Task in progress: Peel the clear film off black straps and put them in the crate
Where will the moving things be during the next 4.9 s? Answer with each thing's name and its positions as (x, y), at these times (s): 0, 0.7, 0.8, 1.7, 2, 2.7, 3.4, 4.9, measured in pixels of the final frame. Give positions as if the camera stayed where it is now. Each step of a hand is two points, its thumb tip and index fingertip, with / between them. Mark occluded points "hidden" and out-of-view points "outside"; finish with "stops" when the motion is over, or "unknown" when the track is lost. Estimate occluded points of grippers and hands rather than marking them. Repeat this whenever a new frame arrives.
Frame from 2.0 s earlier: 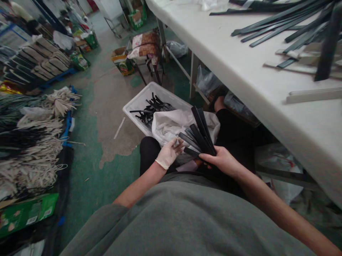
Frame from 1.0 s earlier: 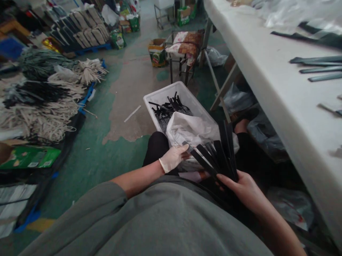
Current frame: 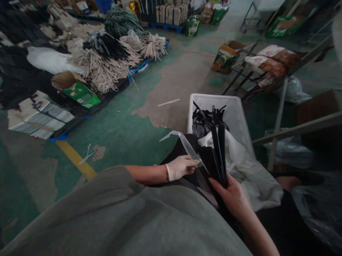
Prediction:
bundle of black straps: (218, 162) (224, 164) (232, 171) (256, 179) (237, 175) (302, 197) outside outside
black strap: (204, 174) (208, 173) (213, 178) (218, 175) (215, 172) (197, 184) (236, 216) hidden
clear film sleeve: (185, 144) (192, 152) (192, 151) (199, 155) (202, 157) (197, 184) (236, 216) hidden
left hand: (200, 161)/(197, 161) (212, 170)/(207, 171) (210, 166)/(205, 166) (215, 171)/(217, 171) (222, 182)/(222, 182) (211, 134)/(216, 134) (264, 205)/(262, 201) (242, 165)/(237, 163)
right hand: (212, 179)/(213, 180) (218, 181)/(221, 182) (221, 185)/(224, 187) (236, 183)/(234, 181) (225, 185)/(228, 181) (274, 204)/(254, 190) (320, 207)/(294, 192) (329, 242)/(299, 228)

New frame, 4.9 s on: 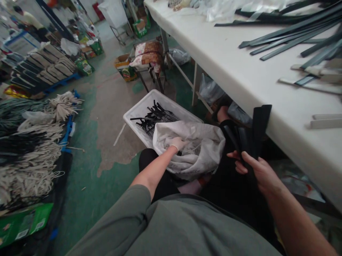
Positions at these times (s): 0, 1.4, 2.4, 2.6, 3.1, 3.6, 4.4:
bundle of black straps: (250, 142) (195, 143) (197, 126) (198, 126) (205, 122) (203, 125) (201, 125)
clear film sleeve: hidden (179, 152) (189, 153) (190, 157) (192, 151) (189, 142) (191, 152)
left hand: (187, 137)/(183, 139) (169, 147)/(184, 152) (197, 188)/(198, 185) (198, 191)/(193, 189) (192, 180)/(196, 179) (194, 162)/(188, 162) (200, 187)/(197, 188)
right hand: (239, 150)/(230, 154) (180, 156)/(185, 156) (187, 138)/(191, 136) (187, 138)/(191, 136) (192, 134)/(197, 134) (191, 137)/(196, 136) (191, 137)/(194, 135)

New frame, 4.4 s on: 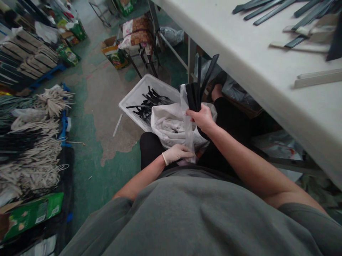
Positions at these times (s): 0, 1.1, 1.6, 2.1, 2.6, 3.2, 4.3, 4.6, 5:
bundle of black straps: (196, 100) (178, 134) (170, 135) (160, 139) (163, 139) (162, 138) (169, 138) (191, 118) (184, 148)
black strap: hidden (166, 146) (167, 148) (162, 152) (160, 152) (161, 151) (164, 150) (174, 148) (170, 156)
clear film sleeve: (188, 127) (138, 148) (142, 152) (143, 150) (130, 152) (137, 151) (142, 149) (137, 150) (145, 149)
left hand: (196, 156)/(194, 158) (143, 137)/(148, 140) (154, 143)/(157, 147) (155, 148)/(159, 150) (148, 149)/(151, 151) (155, 148)/(160, 148) (162, 148)/(166, 148) (156, 148)/(156, 151) (166, 151)/(166, 152)
right hand: (187, 112)/(190, 110) (172, 148)/(182, 155) (167, 148)/(174, 149) (164, 150)/(169, 150) (163, 152)/(170, 151) (164, 150)/(172, 149) (169, 150)/(178, 150) (184, 136)/(187, 132) (176, 157)/(171, 156)

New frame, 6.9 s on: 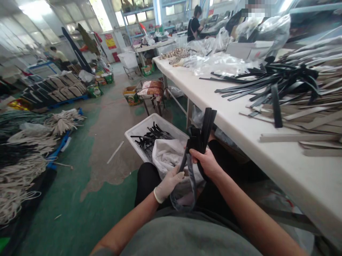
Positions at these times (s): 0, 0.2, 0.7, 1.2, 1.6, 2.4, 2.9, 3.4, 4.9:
bundle of black straps: (202, 141) (199, 140) (226, 139) (206, 124) (221, 151) (197, 162) (186, 170) (186, 161) (194, 161)
black strap: (184, 208) (184, 200) (181, 184) (174, 128) hidden hidden hidden hidden hidden
clear film sleeve: (184, 208) (184, 200) (175, 191) (159, 127) hidden hidden hidden hidden hidden
clear film sleeve: hidden hidden hidden hidden hidden (175, 171) (177, 195) (179, 190) (146, 146)
left hand: (185, 171)/(189, 167) (189, 162)/(192, 164) (167, 176)/(170, 183) (152, 121)/(150, 123) (184, 160)/(180, 161) (169, 169)/(166, 169) (179, 197)/(181, 198) (155, 169)/(173, 177) (125, 139)/(133, 145)
right hand: (189, 149)/(186, 150) (187, 152)/(191, 156) (212, 145)/(211, 145) (199, 132)/(203, 134) (213, 155)/(211, 158) (190, 170)/(187, 174) (175, 173)/(178, 180) (175, 173)/(180, 170) (185, 165)/(186, 168)

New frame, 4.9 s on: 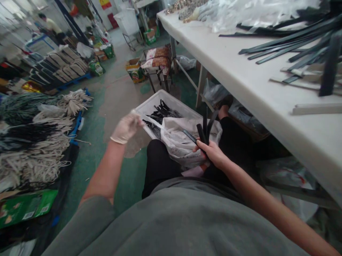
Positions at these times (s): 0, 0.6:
bundle of black straps: (205, 137) (191, 146)
black strap: (191, 138) (178, 157)
clear film sleeve: (153, 122) (133, 153)
left hand: (131, 113)/(140, 120) (152, 140)/(157, 145)
right hand: (195, 141)/(195, 144) (185, 160)/(194, 168)

